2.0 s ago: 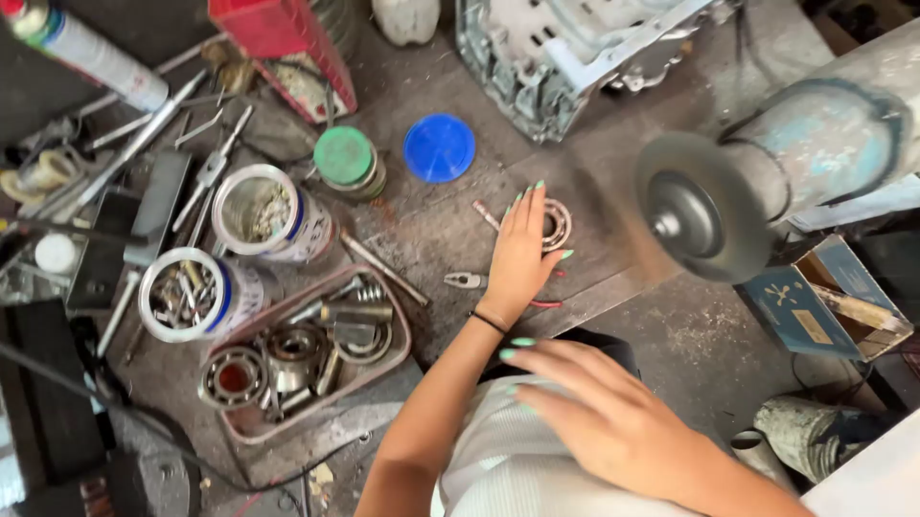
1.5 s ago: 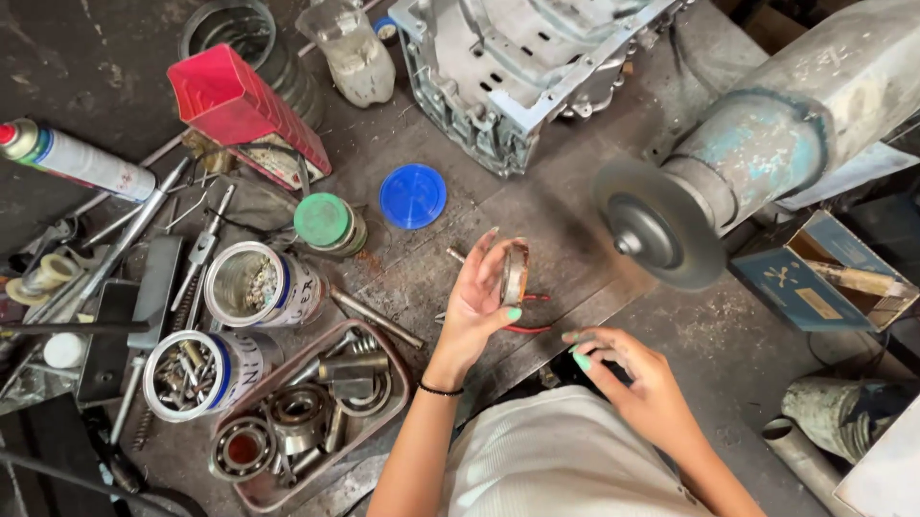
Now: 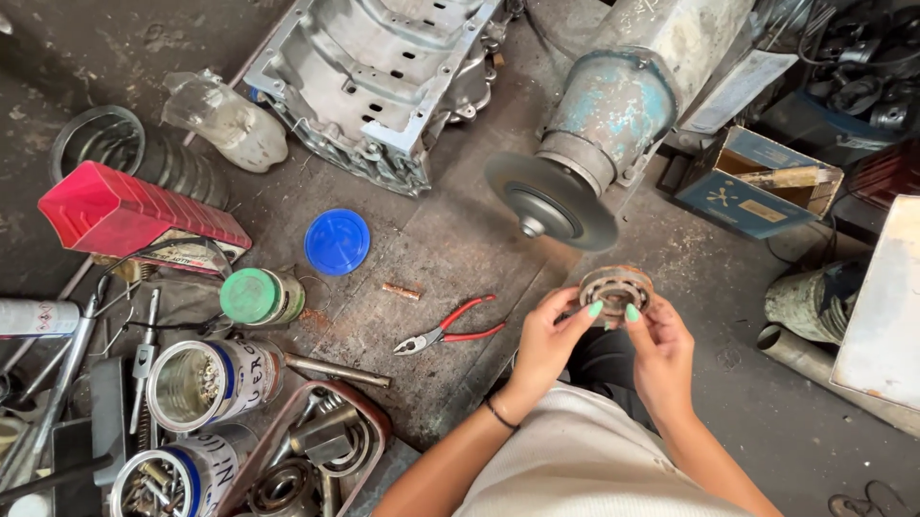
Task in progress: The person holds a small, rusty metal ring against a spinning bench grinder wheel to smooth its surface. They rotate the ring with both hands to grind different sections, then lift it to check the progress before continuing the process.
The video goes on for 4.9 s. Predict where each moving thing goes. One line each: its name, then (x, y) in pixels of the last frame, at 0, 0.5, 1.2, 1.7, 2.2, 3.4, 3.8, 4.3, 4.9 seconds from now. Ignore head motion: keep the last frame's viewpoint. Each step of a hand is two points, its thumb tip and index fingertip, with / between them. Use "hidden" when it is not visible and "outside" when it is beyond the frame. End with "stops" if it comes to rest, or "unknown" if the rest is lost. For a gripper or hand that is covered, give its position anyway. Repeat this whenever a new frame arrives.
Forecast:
rusty metal ball bearing ring: (615, 296) (618, 279) (617, 276) (614, 275) (610, 274) (613, 272) (612, 269) (609, 269) (604, 268)
left hand: (597, 307)/(593, 288) (606, 286)/(602, 272) (605, 284)/(603, 270) (604, 282)/(605, 270) (602, 279)/(605, 269) (607, 273)/(609, 271) (607, 267)/(611, 265) stops
right hand: (630, 307)/(626, 288) (629, 291)/(636, 269) (629, 289)/(638, 268) (631, 287)/(637, 269) (625, 283)/(631, 269) (631, 283)/(636, 269) (629, 279)/(634, 264) (625, 278)/(631, 265) (621, 277)/(627, 262)

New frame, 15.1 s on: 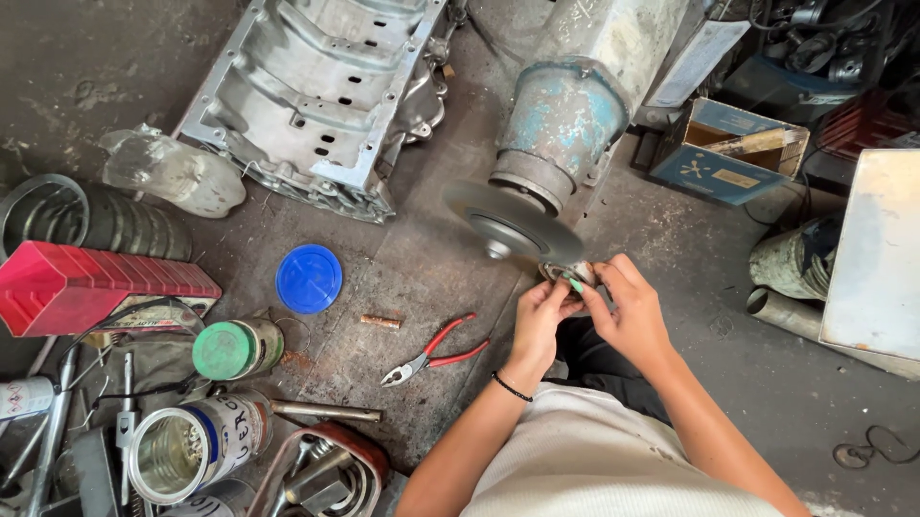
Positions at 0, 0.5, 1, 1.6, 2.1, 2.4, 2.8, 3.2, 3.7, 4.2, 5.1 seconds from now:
left hand: (569, 273)/(579, 284) (566, 273)/(575, 286) (568, 271)/(575, 284) (565, 271)/(573, 284) (564, 274)/(572, 285) (554, 285)/(555, 299) (563, 276)/(567, 292) (570, 276)/(575, 295) (566, 277)/(573, 285) (565, 278)/(574, 286) (567, 277)/(566, 296)

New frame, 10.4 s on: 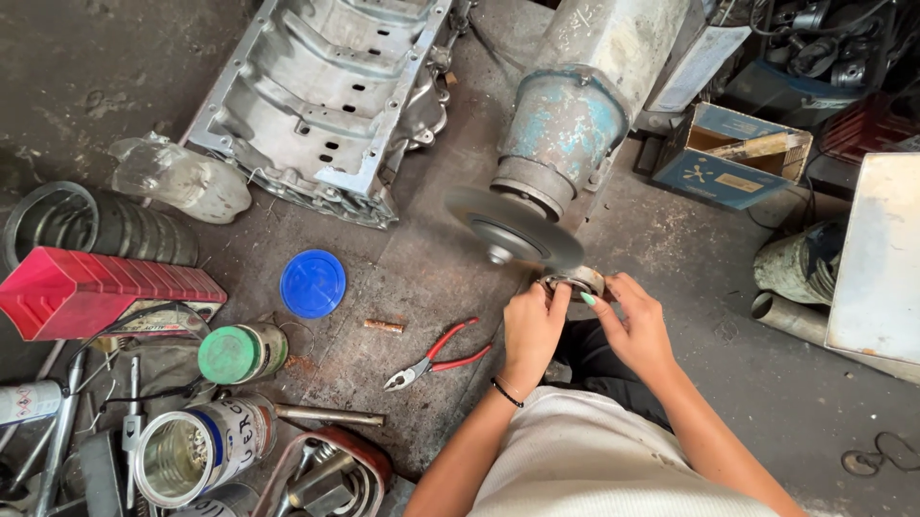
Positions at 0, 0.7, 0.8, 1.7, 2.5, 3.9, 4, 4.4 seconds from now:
left hand: (564, 281)/(550, 310) (570, 284)/(551, 317) (572, 287)/(554, 324) (560, 303)/(539, 334) (559, 291)/(539, 324) (563, 281)/(553, 315) stops
right hand: (590, 297)/(596, 295) (595, 301)/(604, 299) (596, 305)/(605, 305) (588, 317)/(594, 326) (589, 308)/(590, 300) (592, 300)/(597, 292) stops

